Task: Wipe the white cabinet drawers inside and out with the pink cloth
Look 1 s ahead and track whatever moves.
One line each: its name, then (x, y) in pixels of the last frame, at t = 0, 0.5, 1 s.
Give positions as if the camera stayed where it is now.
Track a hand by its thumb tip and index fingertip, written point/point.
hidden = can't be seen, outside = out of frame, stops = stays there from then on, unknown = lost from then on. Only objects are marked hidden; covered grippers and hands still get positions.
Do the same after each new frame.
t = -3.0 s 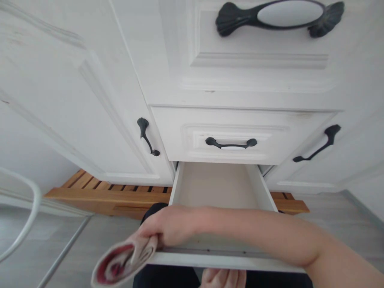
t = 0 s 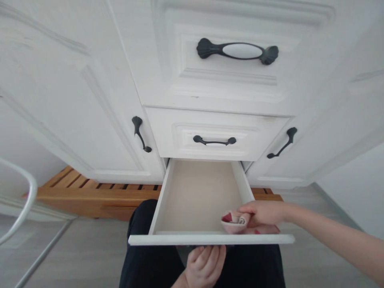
pink cloth: (237, 222) (111, 257) (234, 237)
right hand: (245, 230)/(236, 228) (134, 262)/(115, 248) (233, 257)/(228, 241)

